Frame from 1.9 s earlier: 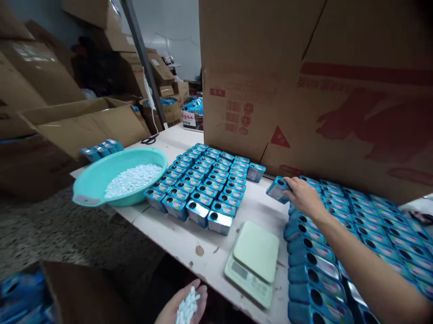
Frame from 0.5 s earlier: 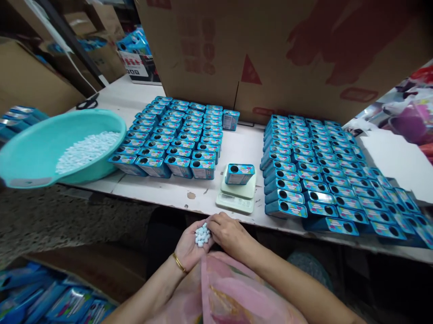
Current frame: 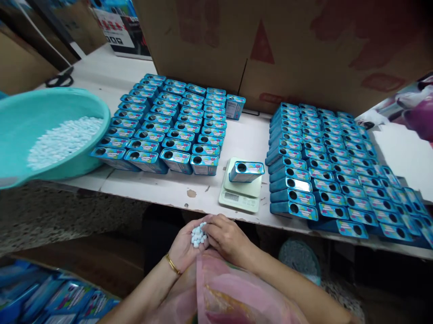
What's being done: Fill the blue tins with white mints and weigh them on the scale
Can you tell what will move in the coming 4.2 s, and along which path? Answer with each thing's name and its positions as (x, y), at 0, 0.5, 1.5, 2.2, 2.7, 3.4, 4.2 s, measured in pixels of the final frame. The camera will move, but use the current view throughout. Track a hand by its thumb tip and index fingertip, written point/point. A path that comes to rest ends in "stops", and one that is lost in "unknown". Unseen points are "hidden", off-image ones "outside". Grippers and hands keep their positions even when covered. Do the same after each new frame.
blue tin: (246, 171) (246, 171) (225, 186) (240, 175) (251, 181) (240, 182) (250, 174)
handful of white mints: (199, 235) (202, 228) (205, 198) (203, 197) (209, 196) (217, 195) (210, 227)
left hand: (205, 221)/(209, 219) (209, 214)/(213, 213) (204, 186)/(208, 184) (201, 183)/(203, 182) unknown
right hand: (207, 238)/(202, 232) (207, 239)/(205, 226) (237, 188)/(225, 176) (248, 181)/(248, 165) (252, 187)/(258, 172) (252, 188)/(246, 174) (233, 237)/(225, 229)

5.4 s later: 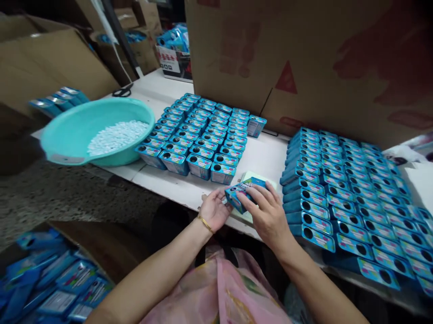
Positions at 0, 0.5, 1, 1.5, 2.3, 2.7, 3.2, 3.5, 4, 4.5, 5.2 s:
blue tin: (242, 193) (251, 190) (264, 186) (264, 186) (262, 184) (248, 189) (253, 191) (265, 185) stops
handful of white mints: hidden (223, 202) (212, 215) (218, 228) (224, 212) (226, 202) (230, 200) (226, 199) (211, 214) (217, 221) (220, 225)
left hand: (222, 190)/(229, 188) (223, 191)/(228, 189) (213, 205)/(220, 201) (220, 219)/(227, 214) (224, 202)/(232, 198) (228, 191)/(235, 187) (232, 190)/(237, 187) (227, 191)/(231, 188) (212, 206)/(218, 199) (218, 213)/(224, 207) (224, 217)/(229, 212)
right hand: (253, 205)/(241, 193) (262, 197)/(260, 183) (282, 203)/(295, 188) (243, 263)/(234, 257) (266, 192)/(277, 177) (248, 209)/(235, 201) (256, 206)/(245, 196) (269, 193)/(275, 180) (287, 204)/(304, 190) (286, 222)/(286, 213) (271, 212)/(286, 196)

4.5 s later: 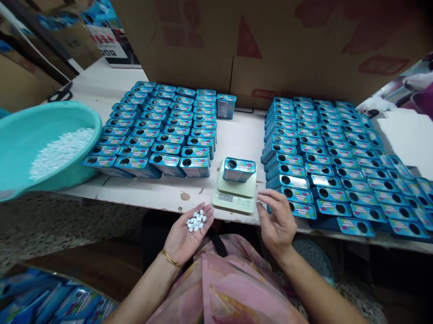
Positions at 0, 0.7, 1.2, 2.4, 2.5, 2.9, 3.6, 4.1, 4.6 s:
blue tin: (239, 169) (239, 169) (230, 179) (227, 190) (228, 187) (241, 171) (241, 171) (241, 171) (239, 158)
handful of white mints: (196, 221) (200, 224) (197, 214) (198, 207) (198, 207) (189, 214) (188, 226) (185, 225) (183, 224)
left hand: (196, 212)/(202, 204) (203, 215)/(209, 208) (197, 203)/(203, 197) (198, 196)/(203, 191) (198, 196)/(203, 191) (188, 206)/(194, 198) (190, 218)/(195, 211) (188, 217)/(192, 210) (185, 217)/(189, 210)
right hand: (262, 207)/(260, 198) (248, 199)/(261, 179) (240, 185)/(240, 172) (242, 194)/(234, 180) (242, 193)/(236, 179) (252, 181)/(266, 160) (273, 193)/(280, 162) (251, 182)/(246, 148) (247, 155)/(240, 145)

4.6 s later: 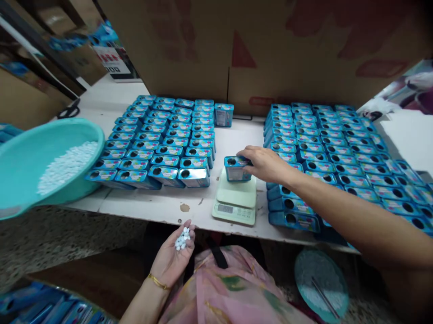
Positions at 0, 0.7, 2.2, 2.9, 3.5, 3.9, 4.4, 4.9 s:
blue tin: (237, 168) (223, 126) stops
blue tin: (295, 221) (295, 221) (295, 221) (295, 221) (222, 208) (211, 217) (234, 191) (237, 191)
handful of white mints: (183, 238) (169, 245) (212, 263) (210, 257) (195, 223) (196, 223) (195, 223) (189, 229)
left hand: (184, 230)/(188, 223) (173, 236)/(177, 226) (220, 257)/(227, 238) (216, 246)/(226, 234) (193, 210)/(197, 208) (193, 210)/(198, 207) (192, 212)/(198, 207) (187, 219)/(192, 212)
right hand: (245, 166)/(238, 156) (268, 168)/(265, 163) (223, 258)/(217, 251) (227, 257)/(216, 250) (234, 208)/(224, 194) (228, 215)/(213, 203) (239, 196)/(242, 182) (276, 200)/(278, 184)

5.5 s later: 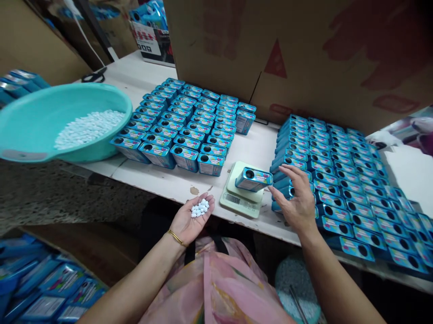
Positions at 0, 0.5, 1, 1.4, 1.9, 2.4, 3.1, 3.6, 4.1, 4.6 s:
blue tin: (254, 179) (254, 179) (236, 190) (237, 194) (242, 190) (254, 178) stops
handful of white mints: (200, 208) (205, 209) (207, 205) (209, 205) (212, 204) (212, 207) (212, 233) (209, 226) (211, 225) (215, 235)
left hand: (200, 199)/(205, 194) (205, 200)/(210, 195) (208, 193)/(214, 189) (210, 193)/(216, 189) (212, 194)/(217, 190) (215, 200)/(218, 193) (216, 225)/(221, 221) (214, 220)/(218, 213) (215, 219)/(220, 214) (220, 228)/(225, 222)
right hand: (274, 186)/(280, 169) (263, 188)/(272, 168) (251, 197)/(246, 183) (255, 200)/(245, 185) (253, 198)/(250, 185) (258, 191)/(268, 173) (253, 224)/(246, 218) (262, 184)/(257, 178) (262, 194)/(258, 183) (257, 217)/(251, 203)

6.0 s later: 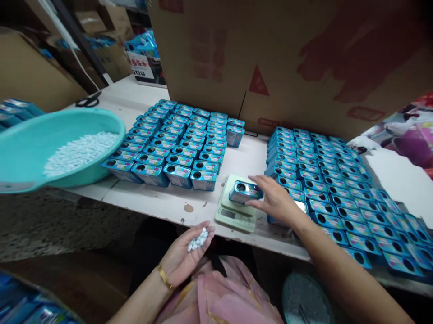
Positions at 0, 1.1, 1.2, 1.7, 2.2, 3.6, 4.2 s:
blue tin: (246, 192) (235, 143) stops
blue tin: (298, 210) (281, 218) (275, 210) (248, 190) stops
handful of white mints: (198, 239) (189, 240) (191, 241) (203, 247) (208, 255) (210, 258) (213, 257)
left hand: (202, 234)/(206, 224) (193, 233)/(197, 222) (196, 233)/(200, 222) (208, 238)/(212, 229) (215, 239)/(219, 240) (215, 242)/(222, 244) (217, 243)/(225, 241)
right hand: (251, 198)/(249, 182) (295, 223)/(289, 222) (291, 217)/(284, 215) (234, 222)/(228, 213) (213, 269)/(216, 252) (220, 266)/(213, 253) (229, 249)/(222, 245)

